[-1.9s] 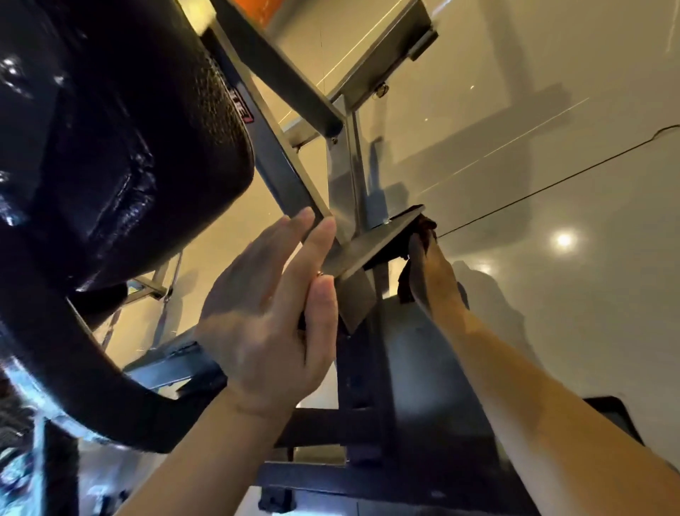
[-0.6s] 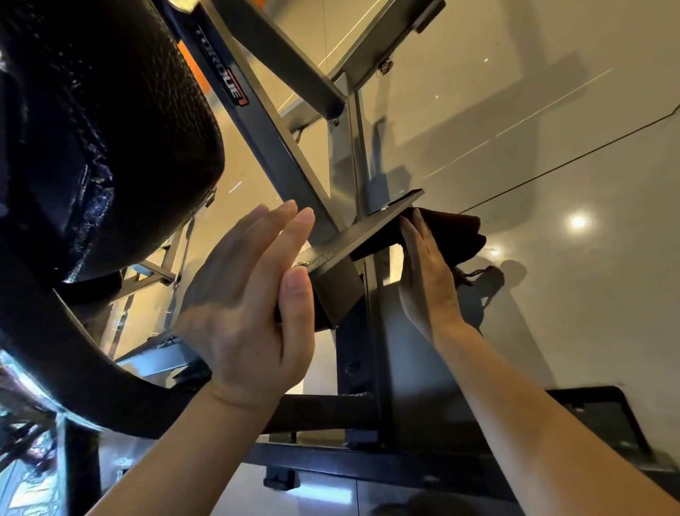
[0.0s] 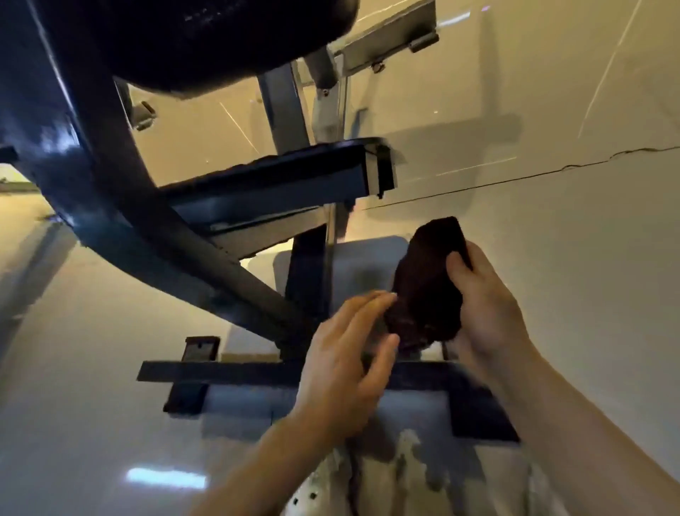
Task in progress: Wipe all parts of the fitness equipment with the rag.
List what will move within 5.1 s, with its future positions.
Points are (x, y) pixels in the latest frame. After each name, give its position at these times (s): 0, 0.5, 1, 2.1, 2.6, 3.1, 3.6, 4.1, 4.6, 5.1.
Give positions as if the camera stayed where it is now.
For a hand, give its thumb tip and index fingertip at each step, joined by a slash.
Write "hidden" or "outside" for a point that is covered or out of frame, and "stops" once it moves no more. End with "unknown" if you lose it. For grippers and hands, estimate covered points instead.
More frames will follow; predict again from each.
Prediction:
dark maroon rag: (427, 283) (361, 389) (394, 376) (375, 373) (441, 379) (328, 376) (287, 377) (334, 375) (276, 370) (411, 378)
left hand: (395, 334)/(400, 294) (348, 363)/(351, 362) (307, 411)/(292, 380) (316, 411)/(290, 376) (312, 409)/(288, 376) (240, 425)/(228, 385) (223, 415)/(219, 386) (243, 413)/(232, 381) (230, 407)/(233, 379) (306, 406)/(289, 371)
right hand: (450, 249)/(430, 234) (347, 357)/(342, 349) (439, 413)/(396, 371) (385, 396)/(332, 373) (479, 412)/(428, 366) (362, 401)/(298, 389) (315, 395)/(257, 390) (383, 393)/(305, 385) (288, 394)/(245, 371) (426, 395)/(395, 362)

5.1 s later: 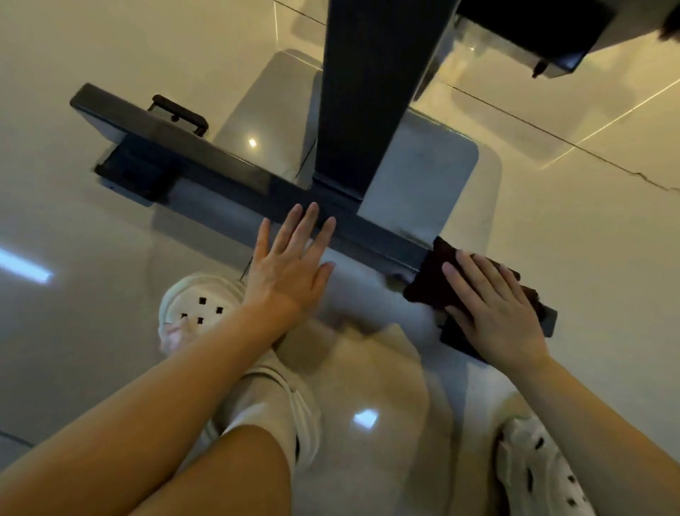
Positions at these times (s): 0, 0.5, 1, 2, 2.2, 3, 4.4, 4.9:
dark maroon rag: (452, 280) (386, 246) (490, 295) (451, 280) (489, 296) (503, 302) (287, 200) (451, 289)
left hand: (331, 255)/(329, 208) (337, 250)/(327, 206) (358, 258)/(331, 206) (401, 288)/(416, 244) (388, 292)/(384, 254) (368, 301)/(366, 256) (265, 260)/(233, 217) (343, 277)/(337, 226)
right hand: (452, 300)/(448, 258) (357, 255)/(358, 215) (474, 295)/(480, 252) (438, 296)/(440, 250) (490, 323)/(476, 283) (520, 336)/(497, 292) (320, 235)/(267, 202) (467, 330)/(454, 275)

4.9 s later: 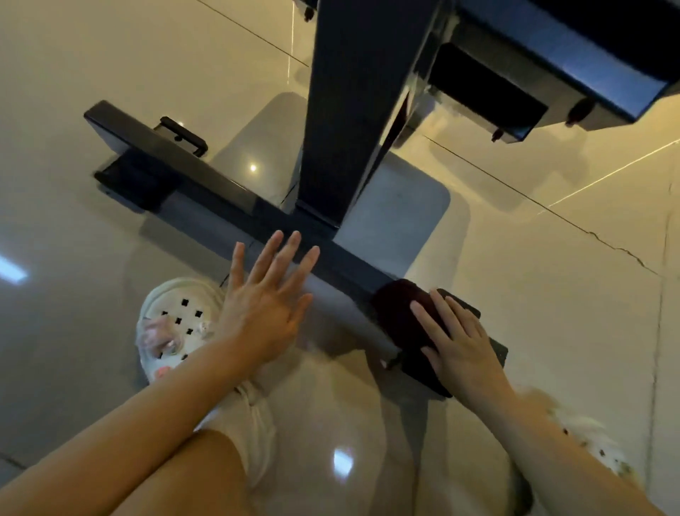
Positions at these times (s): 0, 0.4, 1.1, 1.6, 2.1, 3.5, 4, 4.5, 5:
dark maroon rag: (412, 317) (373, 283) (396, 290) (403, 298) (483, 369) outside outside outside (387, 70)
left hand: (310, 293)/(310, 247) (335, 291)/(336, 246) (338, 287)/(333, 252) (335, 288)/(341, 249) (404, 315)/(412, 286) unknown
right hand: (425, 358)/(414, 303) (365, 309)/(356, 261) (377, 309)/(373, 263) (407, 335)/(387, 291) (504, 376)/(495, 335) unknown

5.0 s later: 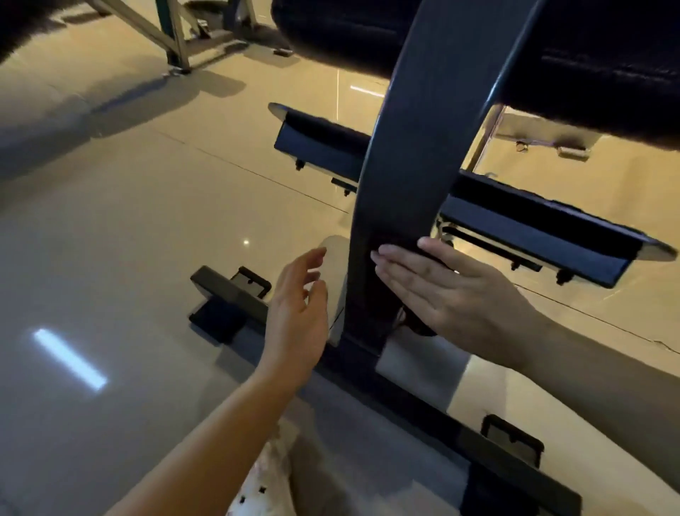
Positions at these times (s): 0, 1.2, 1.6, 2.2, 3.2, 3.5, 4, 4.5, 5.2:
dark maroon rag: (398, 271) (396, 329) (428, 263) (420, 260) (413, 267) (399, 293) (392, 273) (390, 282) (404, 313)
left hand: (320, 277)/(330, 245) (398, 335)/(387, 284) (399, 310)/(376, 269) (395, 307)/(362, 278) (400, 361)/(374, 311) (396, 362)/(375, 310) (396, 362)/(373, 309) (401, 359)/(374, 307) (419, 392)/(361, 350)
right hand: (429, 281)/(388, 250) (378, 333)/(386, 309) (413, 277)/(404, 256) (431, 249)/(421, 250) (411, 275)/(427, 256) (391, 300)/(408, 274) (388, 265)/(397, 239) (387, 275)/(385, 249) (399, 301)/(390, 301)

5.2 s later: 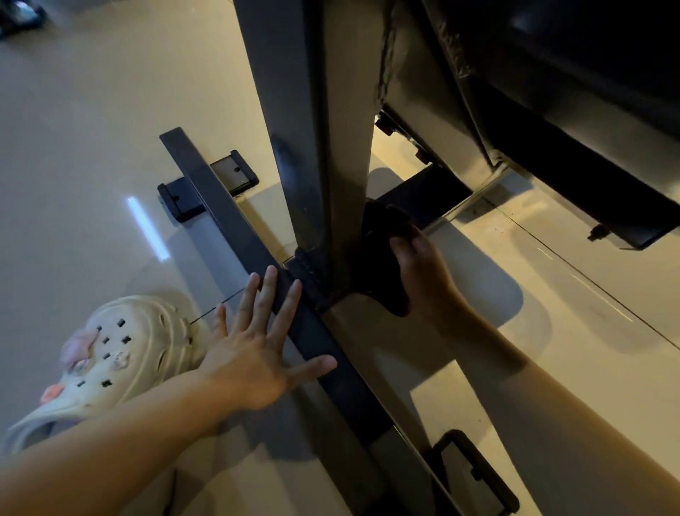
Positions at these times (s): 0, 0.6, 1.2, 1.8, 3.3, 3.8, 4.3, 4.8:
dark maroon rag: (385, 253) (363, 269) (339, 263) (358, 257) hidden hidden (374, 261) (370, 415)
left hand: (337, 358)/(298, 277) (338, 365)/(301, 281) (334, 367)/(296, 286) (339, 362)/(299, 279) (343, 362)/(301, 275) (343, 361)/(300, 275) (293, 349)/(277, 266) (264, 336)/(275, 277)
right hand: (384, 234)/(369, 229) (366, 233)/(350, 224) (344, 251)/(334, 236) (357, 265)/(353, 245) unknown

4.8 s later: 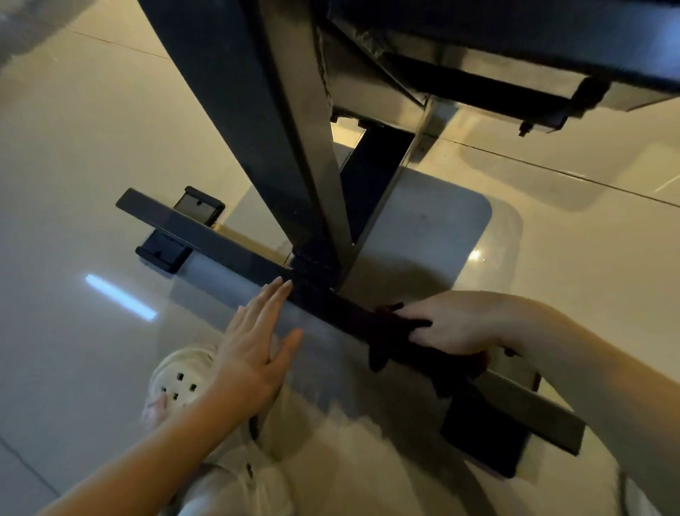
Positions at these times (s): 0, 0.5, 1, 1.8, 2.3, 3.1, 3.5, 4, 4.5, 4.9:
dark maroon rag: (414, 346) (403, 340) (392, 335) (488, 385) (432, 355) (289, 282) (368, 343) (283, 165) (296, 187) hidden
left hand: (308, 327)/(293, 277) (319, 324)/(312, 282) (306, 328)/(307, 282) (309, 332)/(310, 287) (303, 343)/(307, 296) (242, 304)/(242, 271) (242, 307)/(247, 271) (199, 283)/(200, 249) (208, 285)/(211, 250) (67, 183)/(68, 125)
right hand: (404, 333)/(390, 332) (377, 336)/(388, 298) (343, 350)/(359, 296) (435, 411)/(430, 351) (432, 399)/(397, 330) (273, 309)/(250, 260) (376, 371)/(369, 333) (307, 189)/(250, 162) (314, 201)/(289, 187) unknown

